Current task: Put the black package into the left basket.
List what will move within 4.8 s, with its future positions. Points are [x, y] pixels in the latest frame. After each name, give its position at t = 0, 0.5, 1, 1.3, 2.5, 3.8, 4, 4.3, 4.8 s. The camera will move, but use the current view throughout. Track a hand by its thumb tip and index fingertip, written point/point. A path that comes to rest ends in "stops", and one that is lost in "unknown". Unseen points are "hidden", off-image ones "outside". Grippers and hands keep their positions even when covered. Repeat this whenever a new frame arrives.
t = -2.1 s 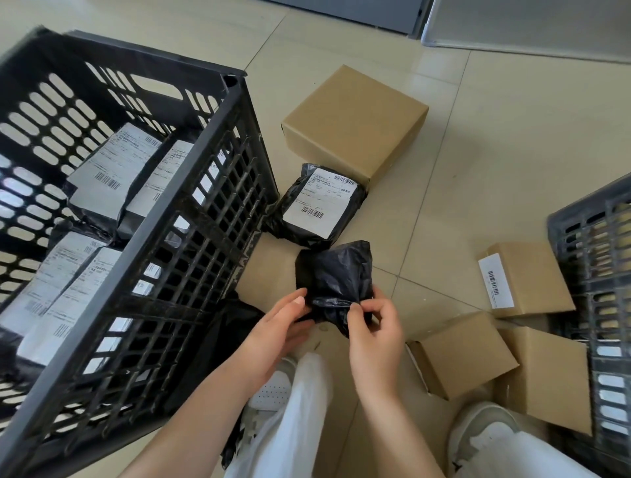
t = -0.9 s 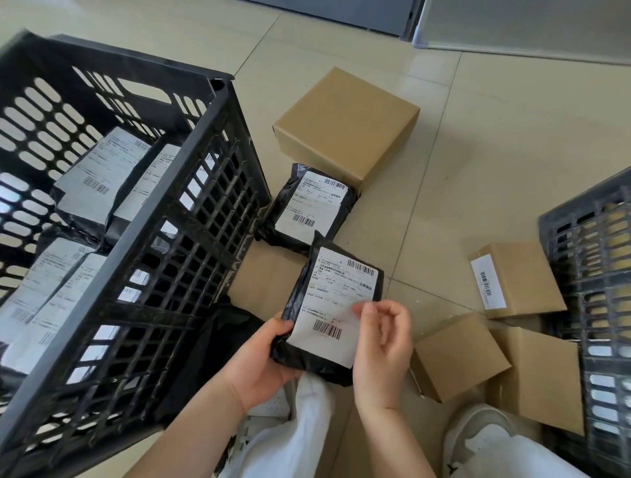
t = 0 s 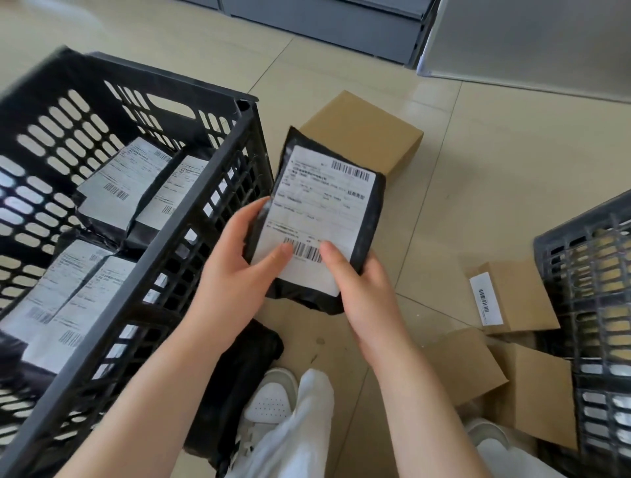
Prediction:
black plastic package with white label: [315, 219] [134, 123] [82, 170] [92, 164] [117, 169] [113, 177] stops
black plastic package with white label: [318, 222] [318, 222] [318, 222] [318, 222] [318, 222] [318, 222] [318, 222] [318, 224] [330, 269]
left hand: [288, 241]/[271, 196] [88, 155]/[81, 128] [45, 189]/[42, 167] [38, 160]/[38, 145] [142, 193]/[156, 175] [285, 218]/[298, 190] [281, 254]/[279, 227] [281, 262]/[277, 231] [295, 315]/[294, 282]
right hand: [322, 247]/[325, 230] [212, 198]/[204, 178] [211, 255]/[182, 210] [209, 257]/[181, 208] [200, 263]/[178, 208] [311, 288]/[313, 259] [316, 297]/[320, 271] [320, 279]/[328, 253] [335, 333]/[339, 306]

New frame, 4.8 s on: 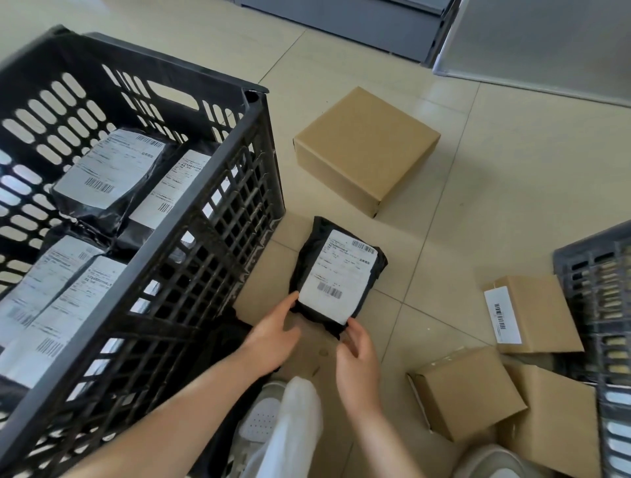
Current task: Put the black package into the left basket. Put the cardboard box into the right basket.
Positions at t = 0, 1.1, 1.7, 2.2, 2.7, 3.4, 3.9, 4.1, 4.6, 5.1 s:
black plastic package with white label: [337, 277] [362, 309] [316, 153] [98, 152] [64, 208] [48, 269] [54, 258] [55, 253] [47, 258] [47, 258]
left hand: [298, 326]/[297, 289] [352, 330]/[332, 304] [283, 205]/[261, 148] [42, 169]/[59, 161] outside/[13, 221] outside [70, 268]/[51, 231] [66, 257]/[56, 231] [205, 152]/[190, 118] [294, 273]/[294, 247]
right hand: [341, 347]/[345, 317] [371, 339]/[374, 329] [352, 242]/[322, 222] [127, 307]/[144, 232] [178, 307]/[132, 255] [121, 352]/[82, 313] [115, 352]/[85, 315] [124, 361]/[75, 314] [246, 292]/[228, 232] [366, 246]/[372, 214]

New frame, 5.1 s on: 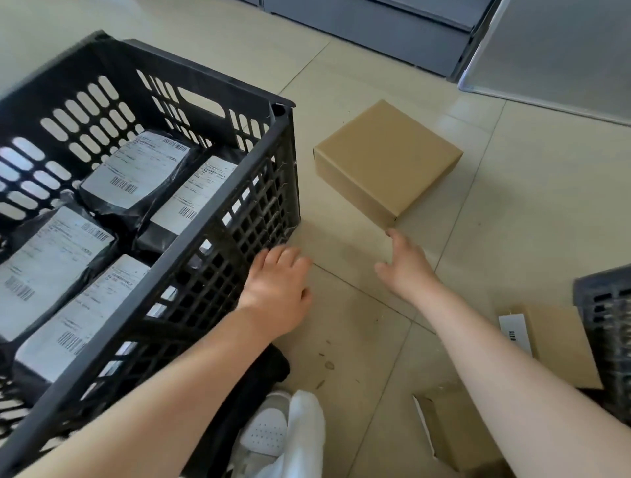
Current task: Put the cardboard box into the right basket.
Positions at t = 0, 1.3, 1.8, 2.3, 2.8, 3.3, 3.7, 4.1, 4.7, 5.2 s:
large flat cardboard box: [386, 161] [416, 285] [405, 295] [401, 293] [411, 321] [410, 310] [400, 298] [382, 317] [394, 336] [400, 322]
left hand: [306, 285]/[308, 258] [324, 293]/[314, 291] [342, 306]/[321, 295] [326, 301]/[319, 298] [274, 294]/[307, 292] [310, 297]/[311, 269] [314, 319]/[308, 293] [324, 353]/[310, 346] [321, 289]/[307, 259] [317, 288]/[315, 283]
right hand: [380, 262]/[388, 230] [362, 358]/[343, 343] [457, 340]/[489, 329] [459, 329]/[458, 322] [549, 355]/[489, 336] [497, 324]/[481, 315] [440, 343]/[444, 328] [440, 323]/[449, 315] [434, 370]/[470, 360] [460, 341]/[462, 320]

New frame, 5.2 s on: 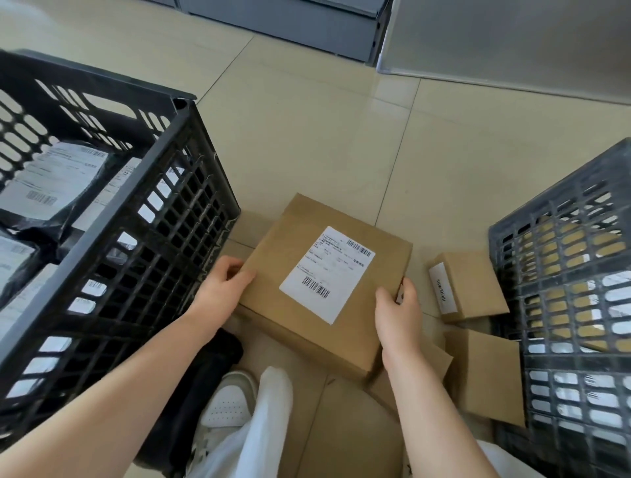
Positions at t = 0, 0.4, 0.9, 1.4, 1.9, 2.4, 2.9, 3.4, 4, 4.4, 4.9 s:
large flat cardboard box: [323, 282] [358, 224] [588, 159] outside outside outside outside outside outside outside outside
left hand: [251, 267]/[250, 264] [269, 222]/[270, 223] [483, 138]/[472, 122] outside outside outside outside outside outside outside outside
right hand: [381, 291]/[383, 273] [447, 203]/[458, 195] outside outside outside outside outside outside outside outside outside

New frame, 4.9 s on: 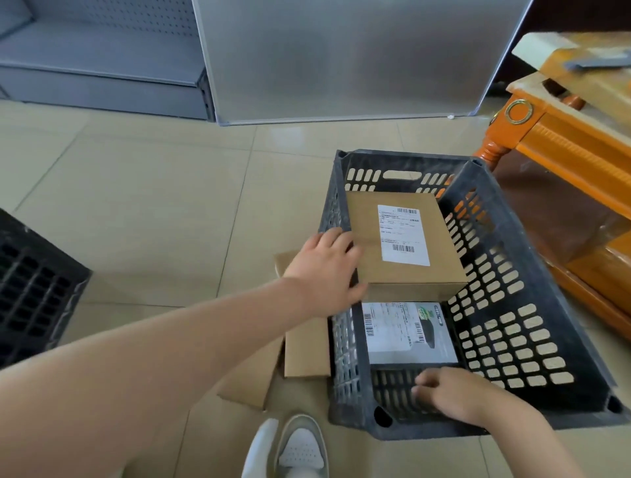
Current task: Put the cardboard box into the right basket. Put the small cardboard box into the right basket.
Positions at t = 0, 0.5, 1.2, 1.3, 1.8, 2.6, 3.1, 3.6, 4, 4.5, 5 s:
small cardboard box: [250, 376] [250, 376] [250, 376] [250, 376] [250, 376] [234, 359] [228, 368] [211, 340] [208, 342] [208, 338] [191, 344]
left hand: [364, 276]/[360, 246] [237, 293]/[242, 263] [194, 344]/[202, 324] [186, 351]/[192, 332] [195, 367]/[204, 353] [197, 396]/[211, 366] [200, 388]/[210, 396] [180, 341]/[175, 331] [171, 337]/[181, 329] [177, 334]/[190, 322] [170, 309]/[174, 306]
right hand: [410, 389]/[413, 395] outside [355, 262]/[354, 251] [310, 265]/[309, 249] [268, 351]/[283, 336] [244, 360]/[262, 326] [235, 358]/[248, 327] [234, 323]/[247, 336] [228, 335]/[237, 320] [233, 334]/[240, 314] [222, 320]/[242, 303]

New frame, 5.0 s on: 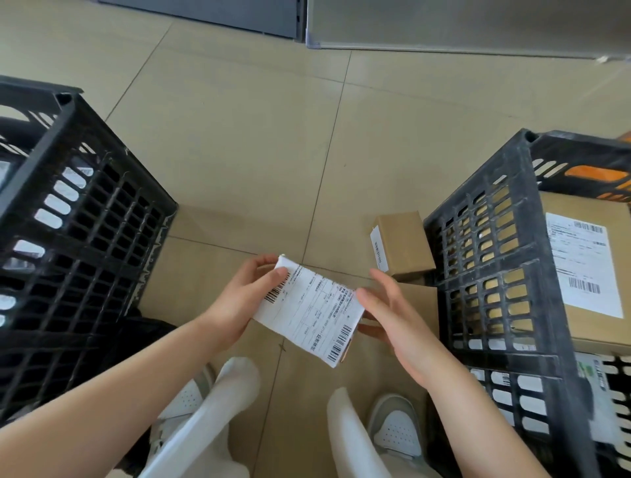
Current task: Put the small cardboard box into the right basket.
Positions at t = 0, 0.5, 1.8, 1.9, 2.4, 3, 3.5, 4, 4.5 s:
small cardboard box: [310, 310] [356, 281] outside [618, 436] [569, 406] [564, 400] [569, 398] stops
left hand: [286, 266]/[285, 262] [337, 211]/[345, 222] [602, 357]/[592, 308] [586, 359]/[571, 290] [590, 357]/[568, 253] [571, 360]/[564, 257] [453, 329]/[445, 274] [391, 343]/[369, 314] [369, 352]/[358, 352]
right hand: [353, 292]/[363, 271] [410, 286]/[396, 281] outside outside [582, 436]/[568, 422] [573, 426]/[549, 415] [612, 396]/[607, 376] [488, 345]/[482, 289] [388, 351]/[430, 320]

